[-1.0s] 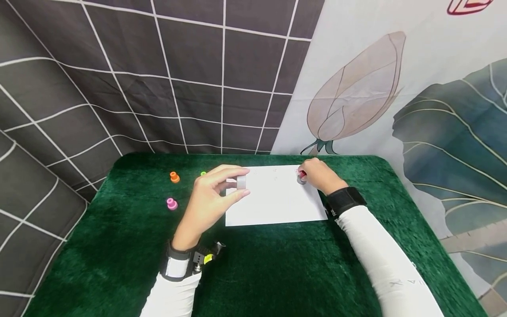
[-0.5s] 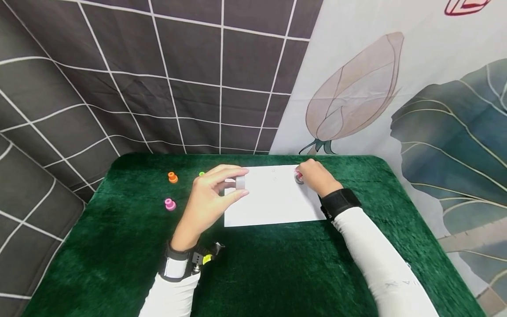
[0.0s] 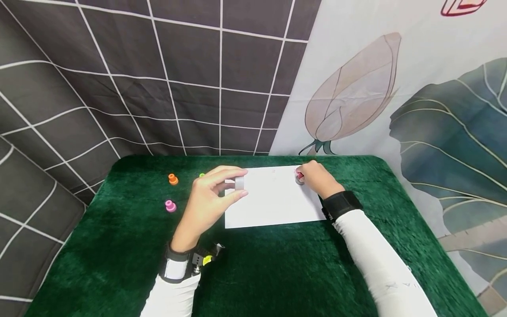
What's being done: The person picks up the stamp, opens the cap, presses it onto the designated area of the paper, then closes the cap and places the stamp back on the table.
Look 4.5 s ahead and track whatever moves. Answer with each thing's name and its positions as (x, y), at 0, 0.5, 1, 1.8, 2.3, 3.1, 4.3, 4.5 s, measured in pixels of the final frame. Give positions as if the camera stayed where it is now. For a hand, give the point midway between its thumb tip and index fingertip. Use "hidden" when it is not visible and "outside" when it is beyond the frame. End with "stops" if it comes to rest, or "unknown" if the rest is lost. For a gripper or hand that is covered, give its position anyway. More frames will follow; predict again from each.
red stamp with grey base: (300, 177) (301, 177) (305, 164) (281, 180) (277, 183) (274, 184) (261, 186) (260, 186)
grey stamp cap: (239, 183) (236, 183) (240, 181) (249, 183) (255, 186) (258, 186) (249, 188) (248, 189)
left hand: (250, 184) (247, 183) (250, 182) (258, 183) (265, 187) (268, 186) (261, 185) (261, 186)
right hand: (303, 176) (304, 175) (309, 166) (287, 180) (281, 184) (274, 185) (265, 187) (265, 187)

